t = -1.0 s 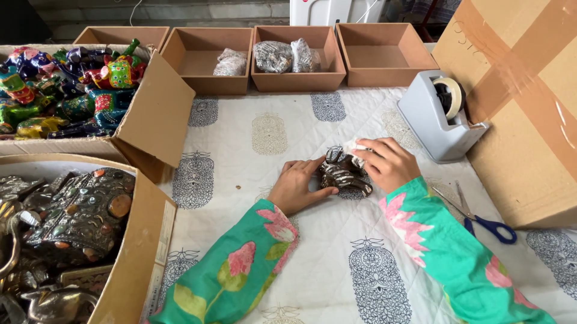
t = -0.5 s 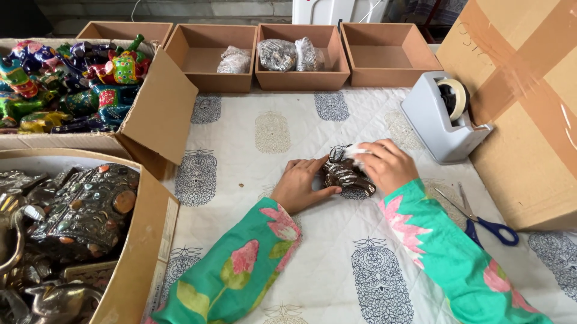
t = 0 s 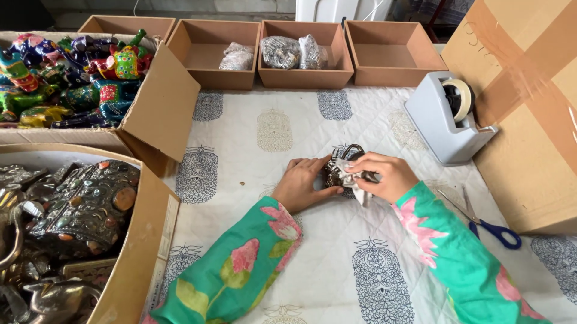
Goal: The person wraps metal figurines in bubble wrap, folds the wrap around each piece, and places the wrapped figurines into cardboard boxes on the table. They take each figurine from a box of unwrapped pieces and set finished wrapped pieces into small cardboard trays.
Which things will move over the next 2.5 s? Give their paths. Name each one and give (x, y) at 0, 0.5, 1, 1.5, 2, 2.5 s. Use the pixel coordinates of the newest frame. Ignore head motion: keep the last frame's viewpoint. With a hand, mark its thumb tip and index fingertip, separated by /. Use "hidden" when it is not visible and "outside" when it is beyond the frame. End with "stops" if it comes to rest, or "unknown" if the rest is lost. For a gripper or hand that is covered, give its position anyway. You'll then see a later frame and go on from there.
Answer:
dark metal figurine: (343, 174) (349, 175) (357, 176) (354, 178) (351, 175) (341, 166)
small white cloth: (356, 180) (361, 161) (364, 149) (376, 156) (390, 165) (371, 153)
left hand: (341, 194)/(328, 154) (341, 192)/(328, 155) (338, 196)/(339, 161) (344, 202)/(335, 166) (344, 197)/(331, 165) (338, 183)/(327, 151)
right hand: (357, 179)/(350, 170) (359, 162)/(352, 151) (381, 145)/(366, 145) (355, 169)/(363, 159) (362, 168)/(397, 166) (371, 151)/(361, 144)

